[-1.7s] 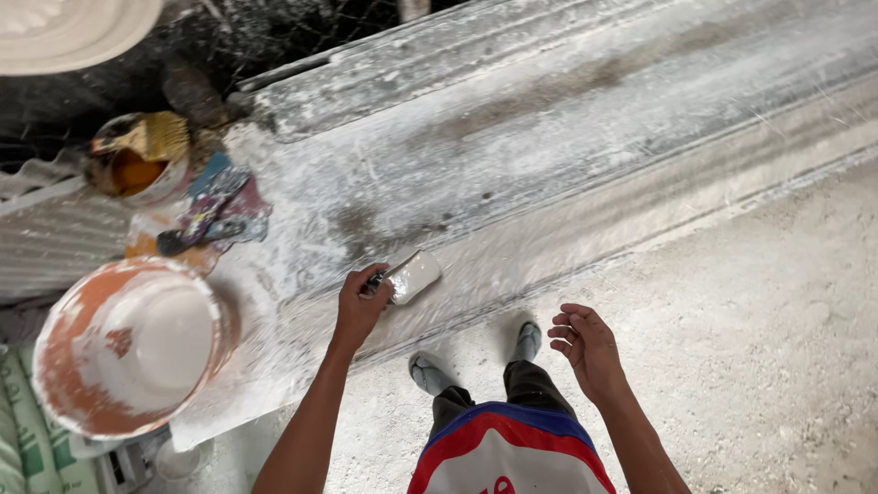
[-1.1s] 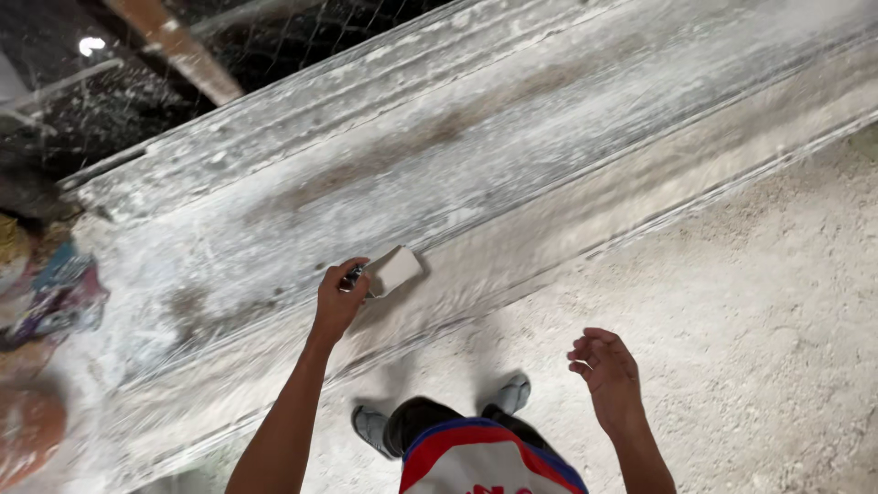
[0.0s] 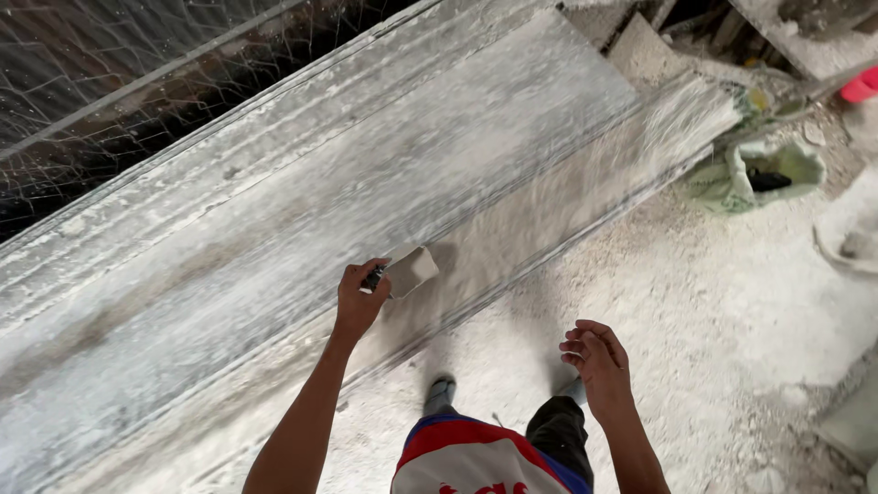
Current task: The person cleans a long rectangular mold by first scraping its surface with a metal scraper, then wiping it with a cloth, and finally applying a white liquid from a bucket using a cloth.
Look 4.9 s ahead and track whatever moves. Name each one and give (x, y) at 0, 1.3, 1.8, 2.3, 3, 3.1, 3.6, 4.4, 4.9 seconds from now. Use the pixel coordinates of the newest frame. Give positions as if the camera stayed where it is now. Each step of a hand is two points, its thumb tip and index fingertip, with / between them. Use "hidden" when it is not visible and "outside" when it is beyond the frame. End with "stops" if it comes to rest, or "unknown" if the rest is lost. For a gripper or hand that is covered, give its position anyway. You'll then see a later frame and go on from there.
metal scoop with black handle: (403, 272) (631, 118) (626, 125) (574, 170) (349, 341) (311, 365) (138, 489) outside outside
left hand: (386, 278)/(384, 261) (630, 131)/(617, 118) (630, 133)/(610, 124) (585, 176)/(561, 176) (370, 342)/(340, 340) (336, 366)/(305, 367) (173, 485)/(133, 490) outside outside
right hand: (589, 335)/(578, 326) (740, 169)/(724, 169) (696, 151)/(683, 157) (667, 160)/(656, 166) (491, 286)/(482, 291) (469, 299)/(460, 304) (331, 366)/(325, 372) (208, 442)/(204, 439) (182, 438)/(178, 436)

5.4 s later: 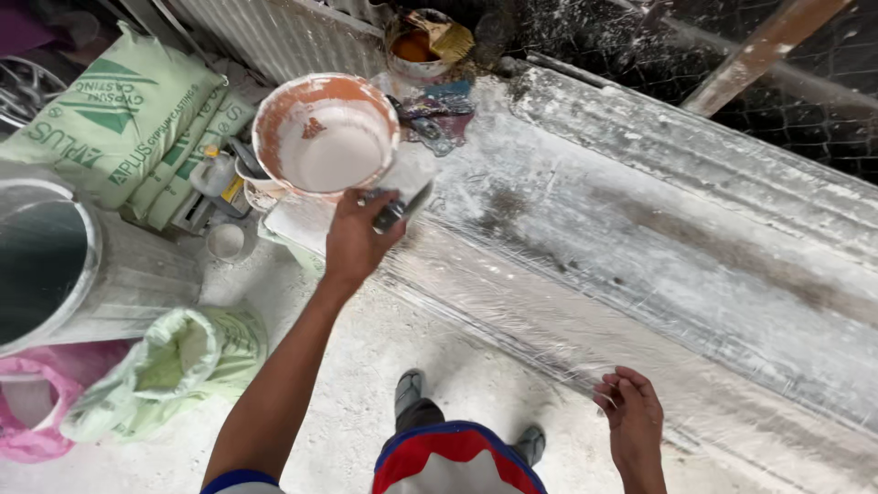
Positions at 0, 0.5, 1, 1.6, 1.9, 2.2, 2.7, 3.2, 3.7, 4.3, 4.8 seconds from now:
metal scoop with black handle: (405, 193) (327, 173) (338, 163) (396, 238) (413, 271) (417, 276) (488, 297) (605, 368) (771, 424) outside outside
left hand: (402, 223)/(393, 192) (328, 176)/(331, 168) (316, 159)/(319, 152) (366, 231)/(377, 218) (394, 265)/(401, 253) (405, 273)/(408, 258) (475, 295)/(482, 278) (600, 361)/(601, 344) (766, 419)/(768, 399) outside outside
right hand: (626, 380)/(619, 369) (565, 408)/(562, 395) (567, 417)/(565, 402) (559, 434)/(557, 421) (580, 466)/(578, 451) (587, 475)/(584, 460) outside outside outside outside outside

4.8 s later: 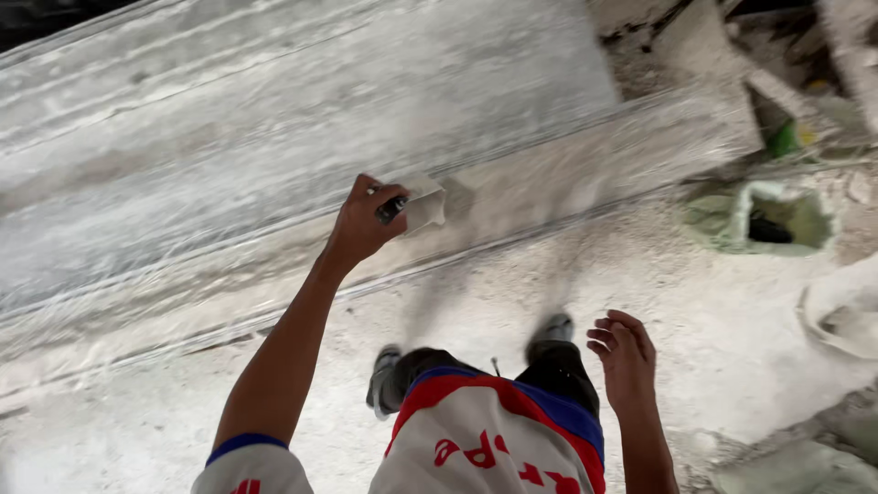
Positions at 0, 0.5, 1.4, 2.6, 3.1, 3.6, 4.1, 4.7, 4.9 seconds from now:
metal scoop with black handle: (414, 204) (554, 147) (608, 137) (118, 419) outside outside outside outside outside
left hand: (403, 219)/(402, 195) (534, 167)/(531, 143) (592, 164)/(583, 143) (182, 376)/(154, 367) outside outside outside outside outside
right hand: (618, 326)/(611, 314) (680, 253)/(668, 246) (663, 235)/(651, 230) (334, 309)/(324, 308) (148, 318)/(143, 320) (11, 371)/(16, 371) outside outside outside

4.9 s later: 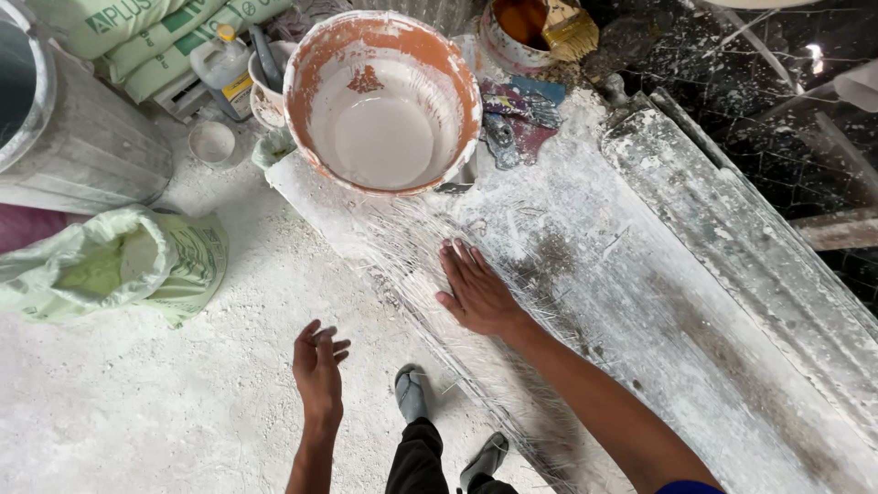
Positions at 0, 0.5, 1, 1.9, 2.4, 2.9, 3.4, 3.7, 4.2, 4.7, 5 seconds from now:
left hand: (327, 335)/(321, 320) (377, 339)/(371, 317) (397, 386)/(386, 358) outside outside outside outside outside outside outside outside
right hand: (436, 295)/(444, 248) (442, 308)/(444, 261) (504, 375)/(501, 321) outside outside outside outside outside outside outside outside

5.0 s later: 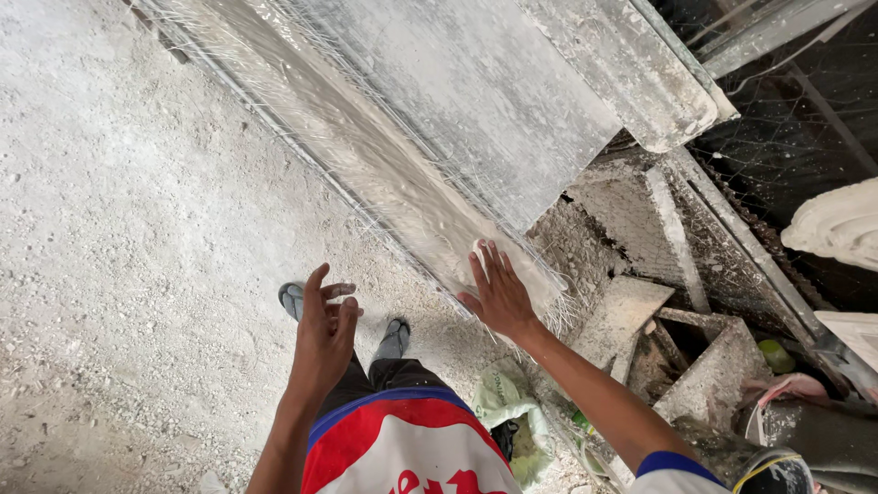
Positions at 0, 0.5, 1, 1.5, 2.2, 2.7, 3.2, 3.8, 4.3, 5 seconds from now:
left hand: (351, 300)/(326, 267) (322, 311)/(296, 279) (342, 305)/(317, 273) (352, 305)/(330, 274) (349, 308)/(325, 276) (351, 304)/(324, 271) (336, 299)/(312, 269) (234, 215)/(216, 189) (184, 181)/(168, 152) (225, 201)/(206, 167)
right hand: (459, 296)/(473, 252) (396, 225)/(403, 179) (444, 284)/(456, 238) (420, 273)/(417, 230) (405, 254)/(403, 212) (379, 246)/(372, 205) (372, 209)/(382, 163) (246, 104)/(242, 53) (348, 202)/(363, 159) (303, 179)/(299, 135)

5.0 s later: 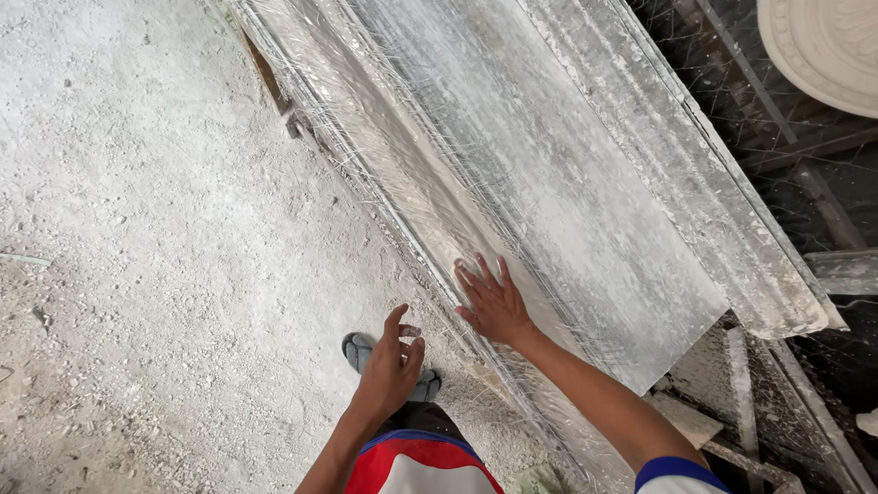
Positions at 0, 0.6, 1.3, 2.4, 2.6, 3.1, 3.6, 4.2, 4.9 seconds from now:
left hand: (421, 343)/(405, 307) (410, 338)/(393, 305) (373, 315)/(358, 283) (317, 262)/(298, 235) (305, 239)/(290, 215) (266, 160)/(253, 135) (250, 131)/(238, 102) (243, 139)/(229, 117) (256, 140)/(240, 121)
right hand: (457, 309)/(458, 269) (434, 282)/(436, 244) (395, 260)/(392, 222) (335, 143)/(335, 109) (308, 109)/(311, 73) (371, 200)/(387, 165) (322, 149)/(331, 112) (297, 109)/(304, 74) (293, 83)/(313, 45)

